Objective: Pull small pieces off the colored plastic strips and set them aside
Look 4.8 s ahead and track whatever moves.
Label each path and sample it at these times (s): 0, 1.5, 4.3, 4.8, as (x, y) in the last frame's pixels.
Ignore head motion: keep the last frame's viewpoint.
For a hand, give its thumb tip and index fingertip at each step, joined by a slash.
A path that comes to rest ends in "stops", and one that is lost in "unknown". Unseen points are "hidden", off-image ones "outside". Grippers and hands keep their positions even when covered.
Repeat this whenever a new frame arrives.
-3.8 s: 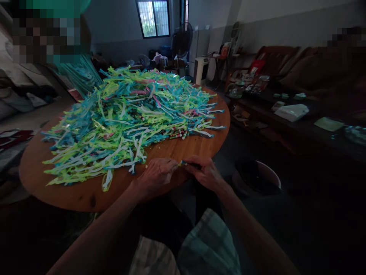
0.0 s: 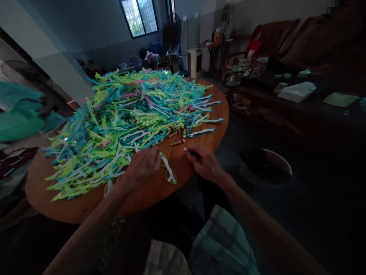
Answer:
green and white plastic strip: (168, 168) (187, 179) hidden hidden
thin dark stick with small pieces: (193, 154) (202, 183) hidden hidden
left hand: (160, 157)/(159, 155) (184, 181)/(183, 184) unknown
right hand: (188, 154)/(185, 152) (196, 184)/(190, 178) unknown

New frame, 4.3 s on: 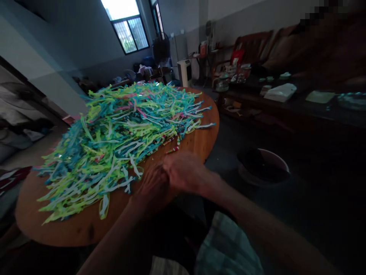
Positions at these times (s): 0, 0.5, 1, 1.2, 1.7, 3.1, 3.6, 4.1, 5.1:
green and white plastic strip: hidden hidden hidden hidden hidden hidden (190, 133) (184, 155) (167, 164)

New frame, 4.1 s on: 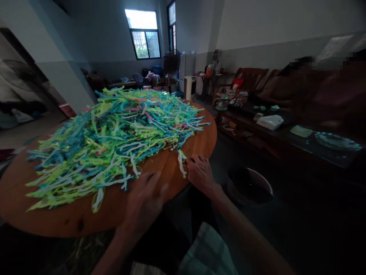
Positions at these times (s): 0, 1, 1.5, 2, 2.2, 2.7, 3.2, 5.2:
green and white plastic strip: (182, 162) (166, 168) (162, 174) (162, 175) (163, 175) (163, 177) (163, 180) hidden
blue and white plastic strip: hidden (188, 155) (188, 155) (188, 155) (188, 155) (188, 155) (188, 155) (145, 172)
right hand: (190, 166)/(187, 162) (173, 157)/(169, 155) (171, 161)/(164, 157) (170, 177)/(164, 175) (168, 174)/(162, 172) (168, 174)/(164, 177) (168, 178)/(173, 186) (168, 184)/(158, 179)

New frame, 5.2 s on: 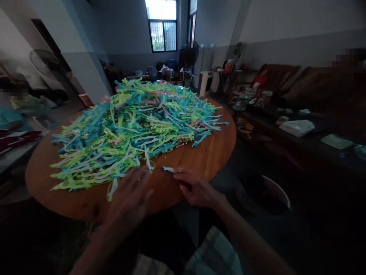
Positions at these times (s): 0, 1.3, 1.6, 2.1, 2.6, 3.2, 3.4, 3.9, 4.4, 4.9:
blue and white plastic strip: (169, 170) hidden hidden (179, 169) (177, 174) (178, 177) (177, 179) hidden hidden hidden
thin dark stick with small pieces: hidden hidden (185, 159) (189, 164) (189, 171) (190, 174) (188, 178) hidden hidden hidden
left hand: (153, 188)/(156, 171) (176, 181)/(175, 182) (173, 176)/(176, 177) (172, 173)/(175, 175) (172, 177)/(173, 179) (172, 178)/(173, 182) (170, 179)/(171, 185) unknown
right hand: (183, 182)/(173, 176) (186, 154)/(184, 151) (188, 160)/(187, 159) (184, 165)/(182, 169) (183, 174)/(178, 173) (183, 178)/(178, 174) (183, 183)/(176, 182) (181, 153)/(177, 149) (175, 156)/(172, 151) (183, 155)/(181, 147)

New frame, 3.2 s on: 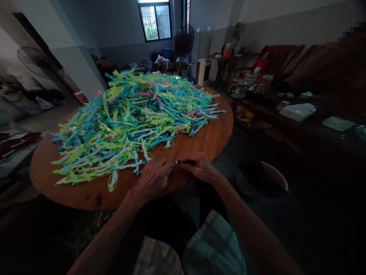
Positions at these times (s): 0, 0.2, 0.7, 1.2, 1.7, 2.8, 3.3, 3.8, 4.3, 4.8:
lime green plastic strip: hidden hidden hidden hidden hidden hidden (178, 140) (181, 140) (178, 133) (162, 166)
right hand: (180, 166)/(175, 162) (179, 170)/(173, 169) (178, 143)/(173, 139) (172, 146)/(169, 142) (180, 145)/(178, 137) (168, 139)/(170, 139) (176, 154)/(172, 147) (177, 151)/(173, 149) (181, 147)/(175, 144) (182, 146)/(176, 145)

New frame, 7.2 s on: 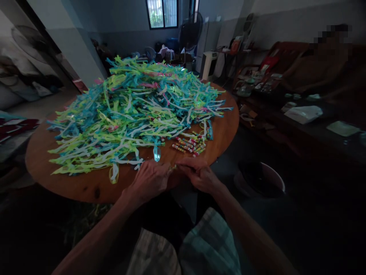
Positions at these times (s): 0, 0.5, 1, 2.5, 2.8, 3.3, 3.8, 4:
blue and white plastic strip: (157, 151) (157, 151) (157, 151) hidden (174, 161) (175, 165) stops
thin dark stick with small pieces: (188, 167) (199, 158) (185, 158) (196, 160) (194, 160) (188, 164) (188, 165) (188, 167)
right hand: (179, 169)/(174, 172) (198, 159)/(193, 152) (190, 163)/(184, 157) (190, 161)/(185, 155) (188, 161)/(182, 159) (184, 165)/(178, 162) (182, 166)/(176, 163) (182, 167)/(176, 164)

